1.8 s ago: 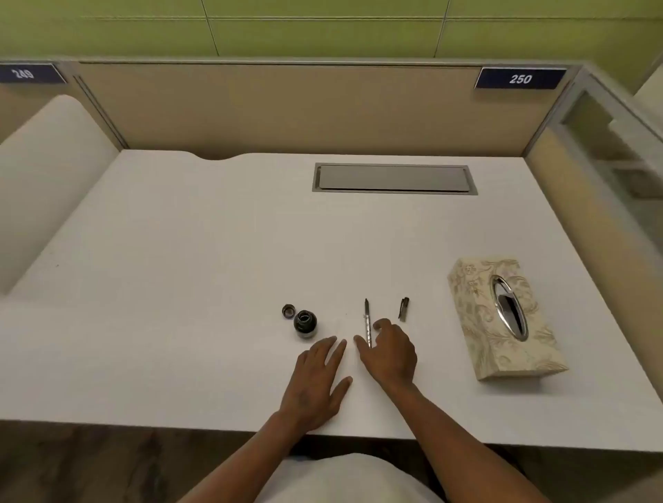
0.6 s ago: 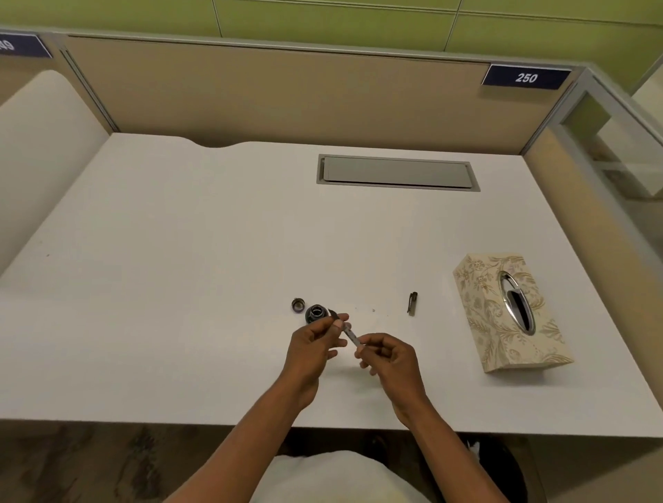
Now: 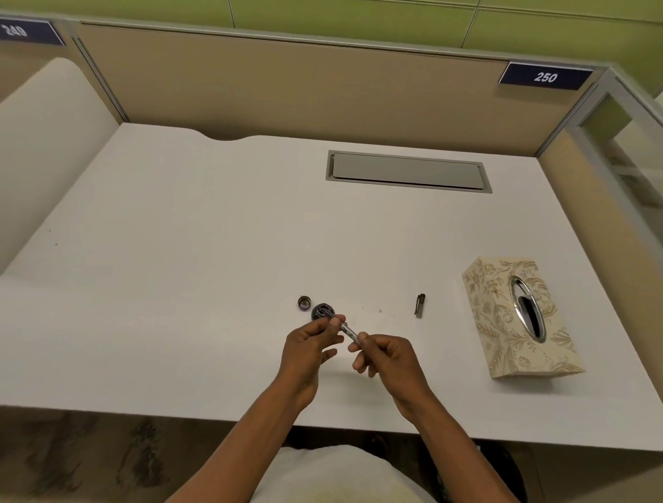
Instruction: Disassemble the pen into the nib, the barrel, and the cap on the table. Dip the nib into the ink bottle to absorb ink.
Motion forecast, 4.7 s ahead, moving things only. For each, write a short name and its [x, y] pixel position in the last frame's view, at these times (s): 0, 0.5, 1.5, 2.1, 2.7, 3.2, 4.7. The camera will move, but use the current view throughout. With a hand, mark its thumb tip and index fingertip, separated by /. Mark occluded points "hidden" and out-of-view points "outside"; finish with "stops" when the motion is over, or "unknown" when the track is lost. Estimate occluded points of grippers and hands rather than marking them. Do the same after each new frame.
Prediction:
fountain pen nib section with red-tipped converter: [336, 318] [335, 322] [336, 323] [335, 327] [335, 332] [333, 335] [336, 340]
silver pen barrel: [353, 336] [360, 341] [354, 341] [356, 346] [357, 351] [372, 355] [401, 331]
left hand: [338, 321]/[345, 318] [337, 320]/[343, 322] [342, 324]/[346, 324] [345, 331]/[348, 331] [345, 335]/[349, 337] [325, 328]/[326, 329] [329, 335]/[330, 335]
right hand: [361, 333]/[348, 349] [354, 337]/[352, 337] [359, 336]/[349, 349] [350, 348]/[356, 347] [356, 342]/[352, 346] [369, 356]/[367, 352] [392, 338]/[404, 333]

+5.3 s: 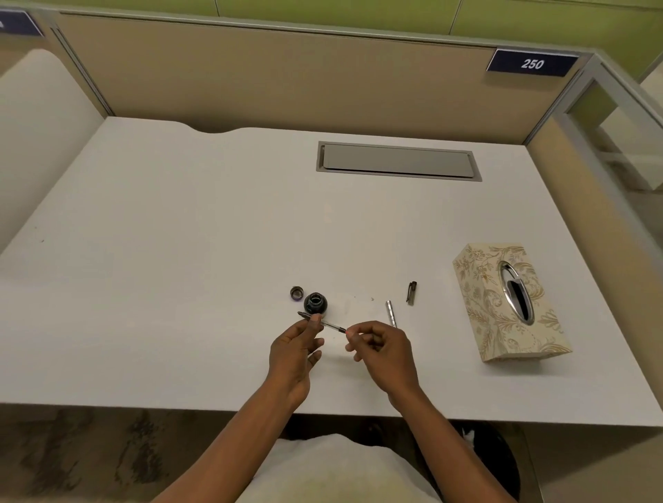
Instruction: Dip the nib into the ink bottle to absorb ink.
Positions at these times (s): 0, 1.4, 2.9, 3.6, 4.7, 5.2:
fountain pen nib section with red-tipped converter: [327, 324] [321, 293] [320, 288] [320, 289] [312, 287] [312, 288]
left hand: [319, 317]/[323, 320] [325, 295]/[326, 274] [315, 292]/[319, 275] [313, 291]/[316, 274] [309, 292]/[312, 268] [309, 293]/[310, 270]
right hand: [350, 334]/[348, 333] [332, 282]/[333, 285] [326, 285]/[324, 282] [325, 288]/[322, 283] [316, 274]/[312, 272] [315, 276]/[314, 276]

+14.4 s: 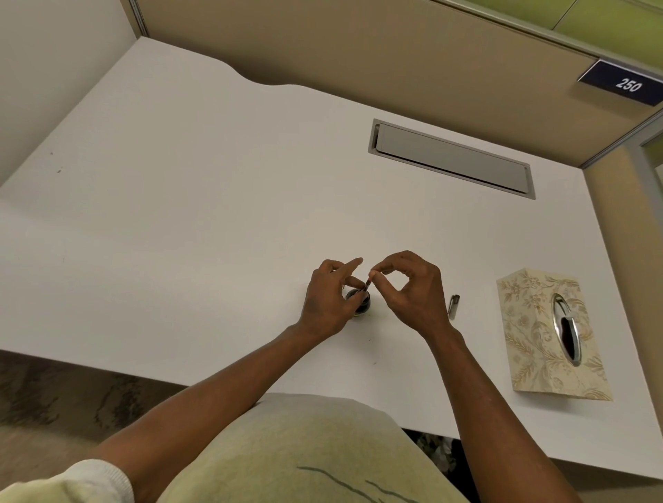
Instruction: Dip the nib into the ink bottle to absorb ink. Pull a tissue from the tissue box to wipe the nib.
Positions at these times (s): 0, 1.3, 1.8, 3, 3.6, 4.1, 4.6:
fountain pen nib section with red-tipped converter: [367, 286] [376, 288] [382, 288] [416, 305] [417, 302] [423, 318] [441, 325]
left hand: [364, 291]/[359, 257] [347, 291]/[355, 255] [372, 293]/[375, 261] [395, 306]/[404, 273] [418, 323]/[411, 316] [425, 321]/[428, 317] [441, 324]/[443, 318]
right hand: [375, 273]/[378, 274] [394, 275]/[394, 273] [405, 274]/[404, 274] [444, 318]/[445, 317] [446, 324]/[444, 323] [443, 348]/[440, 346] [498, 354]/[499, 352]

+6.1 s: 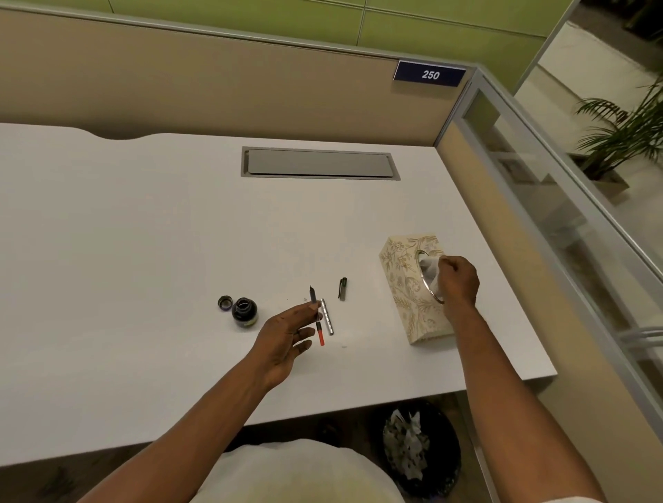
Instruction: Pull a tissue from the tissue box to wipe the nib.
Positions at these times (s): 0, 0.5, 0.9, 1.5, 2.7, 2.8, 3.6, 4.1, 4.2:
white tissue: [431, 268] [440, 273] [441, 274] [451, 274] [471, 295] [469, 295] [458, 304] [475, 299] [461, 302]
right hand: [444, 262]/[437, 262] [456, 266]/[453, 259] [438, 271]/[441, 284] [460, 254]/[458, 254] [504, 308]/[518, 282] [498, 311]/[502, 286] [455, 296]/[454, 294] [477, 278]/[471, 279] [464, 281]/[464, 276]

